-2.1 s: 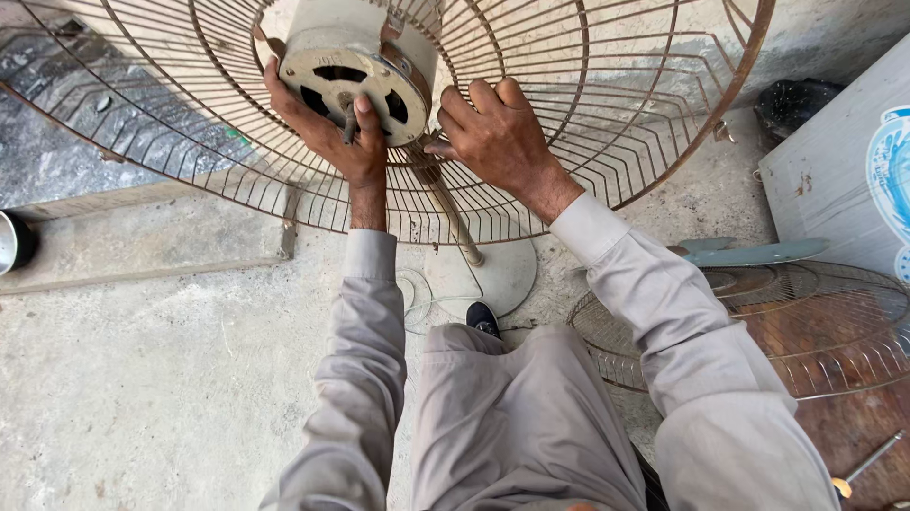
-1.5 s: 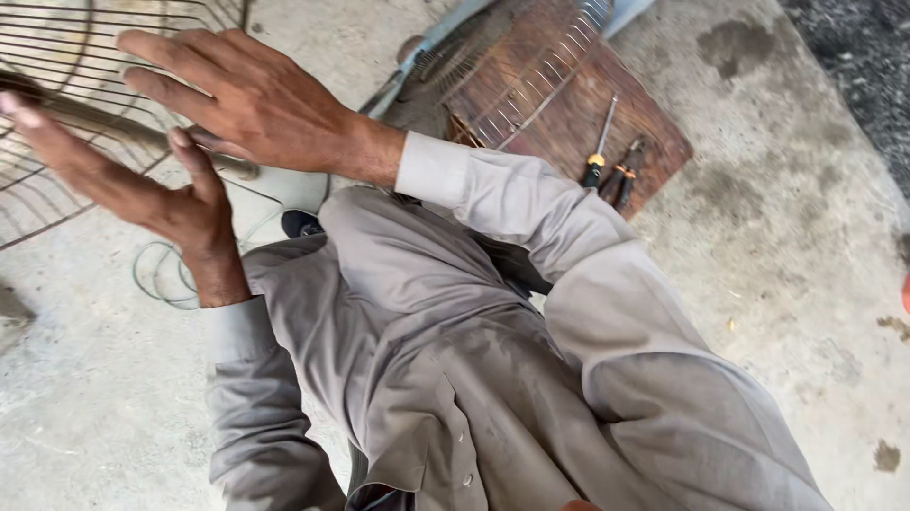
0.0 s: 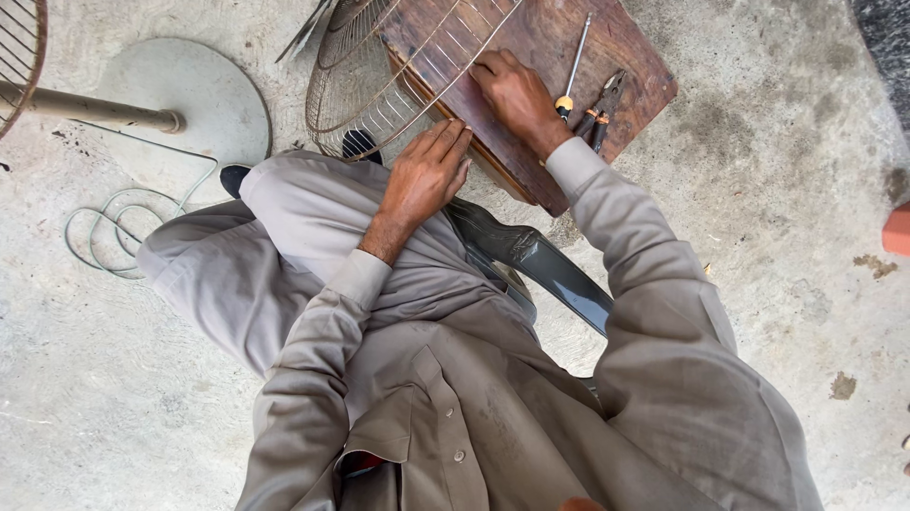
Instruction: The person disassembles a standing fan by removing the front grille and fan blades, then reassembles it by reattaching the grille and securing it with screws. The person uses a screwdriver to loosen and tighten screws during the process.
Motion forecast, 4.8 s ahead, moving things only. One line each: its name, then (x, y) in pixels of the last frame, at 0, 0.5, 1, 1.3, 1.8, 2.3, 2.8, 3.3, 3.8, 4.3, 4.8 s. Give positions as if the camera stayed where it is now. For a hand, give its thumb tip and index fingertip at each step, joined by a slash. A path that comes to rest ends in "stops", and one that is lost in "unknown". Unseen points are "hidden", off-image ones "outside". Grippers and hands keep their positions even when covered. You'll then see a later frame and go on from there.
small metal screw: hidden (517, 111) (516, 111) (518, 110) (375, 105) outside outside hidden outside outside hidden
left hand: (467, 163)/(466, 129) (476, 147)/(481, 124) (483, 150)/(482, 123) (483, 157)/(482, 129) (374, 127)/(359, 101) outside outside unknown
right hand: (483, 81)/(474, 70) (529, 108)/(519, 88) (521, 120)/(522, 105) (518, 124)/(522, 110) (380, 106)/(375, 86) outside outside unknown

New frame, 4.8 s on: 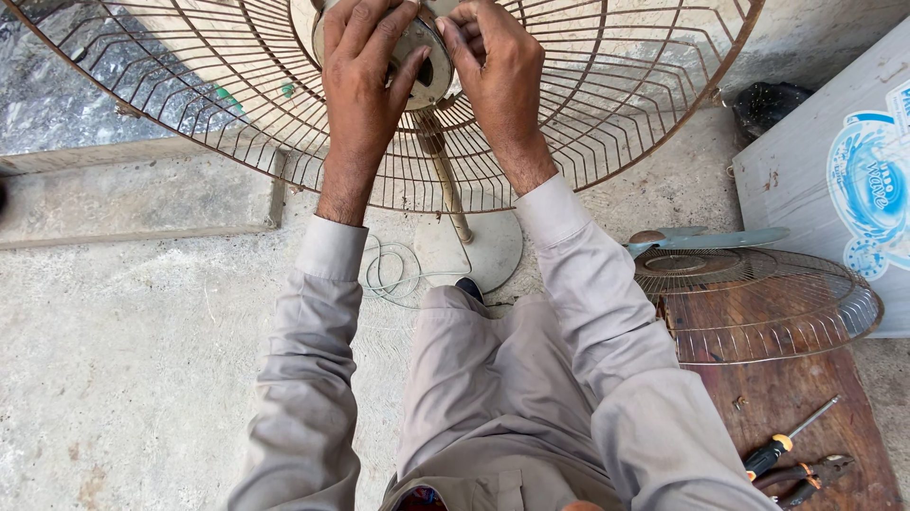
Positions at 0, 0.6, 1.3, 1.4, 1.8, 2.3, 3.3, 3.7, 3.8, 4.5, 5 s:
right hand: (441, 22)/(450, 22) (444, 28)/(446, 19) (441, 25)/(440, 15) (440, 24)/(442, 17) (440, 21)/(450, 25) (435, 16)/(447, 7) (438, 28)/outside (436, 16)/(446, 16) (444, 7)/(448, 9) stops

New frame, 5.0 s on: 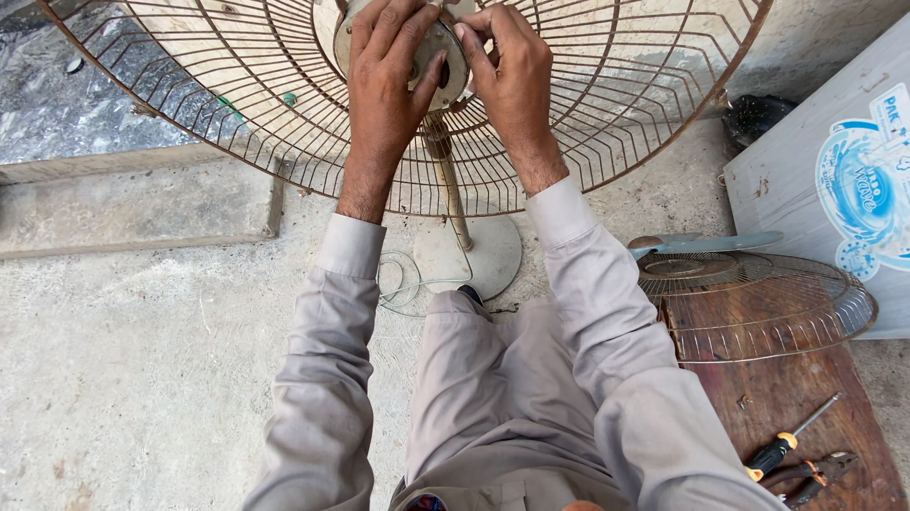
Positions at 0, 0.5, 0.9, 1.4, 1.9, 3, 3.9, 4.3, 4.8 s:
left hand: (443, 53)/(434, 6) (445, 55)/(437, 7) (446, 57)/(438, 8) (418, 59)/(438, 11) stops

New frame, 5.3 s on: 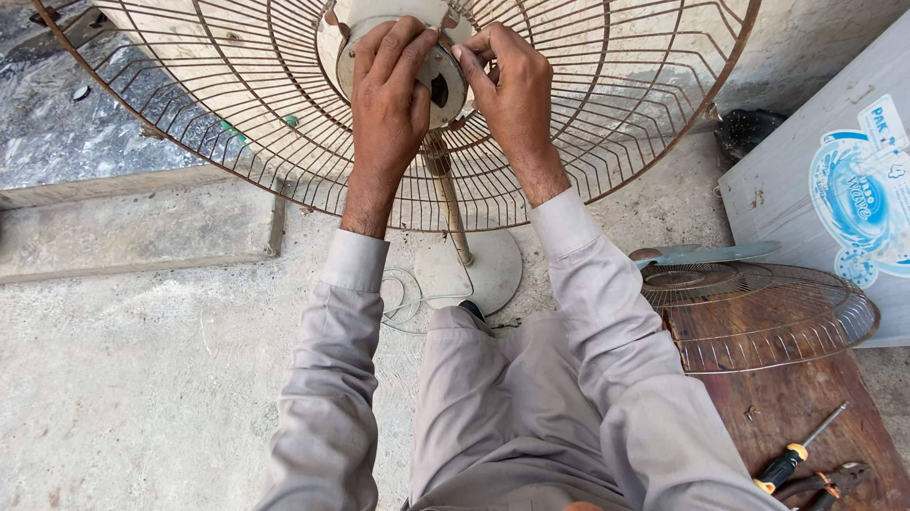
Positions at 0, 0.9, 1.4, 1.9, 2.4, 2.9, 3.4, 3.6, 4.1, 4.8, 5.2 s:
left hand: (409, 80)/(430, 30) (411, 80)/(430, 32) (413, 81)/(432, 34) (413, 80)/(431, 32) (414, 83)/(433, 33) (415, 79)/(436, 32) (418, 83)/(437, 37) (418, 83)/(438, 37) (476, 159)/(477, 118) (725, 395)/(780, 379) (725, 448)/(769, 433)
right hand: (458, 46)/(466, 49) (458, 53)/(464, 48) (462, 57)/(462, 48) (458, 39)/(471, 46) (460, 58)/(463, 45) (464, 52)/(473, 42) (465, 51)/(470, 52) (467, 51)/(473, 59) (541, 177)/(573, 121) (785, 413)/(822, 393) (754, 438)/(769, 427)

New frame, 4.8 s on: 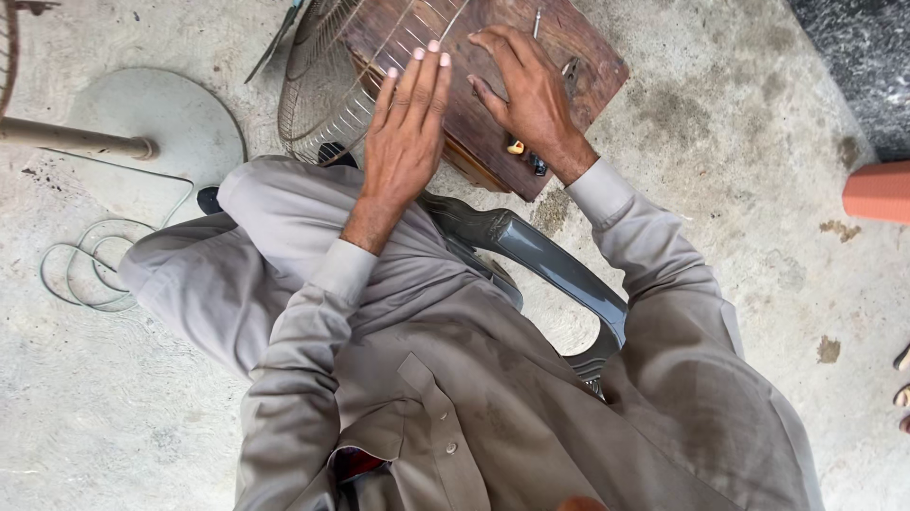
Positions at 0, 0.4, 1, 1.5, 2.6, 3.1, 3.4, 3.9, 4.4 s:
pedestal fan with rusty rear grille: (21, 114) (21, 114) (21, 114) (21, 114) (21, 114) outside outside hidden outside
small metal screw: (476, 91) (476, 91) (492, 99) (495, 81) outside outside outside outside outside
left hand: (426, 113)/(441, 60) (473, 145)/(487, 103) (466, 141)/(477, 100) (447, 124)/(454, 77) outside outside outside outside outside
right hand: (475, 80)/(478, 37) (492, 107)/(493, 87) (502, 97)/(503, 94) (493, 83)/(498, 75) outside outside outside outside outside

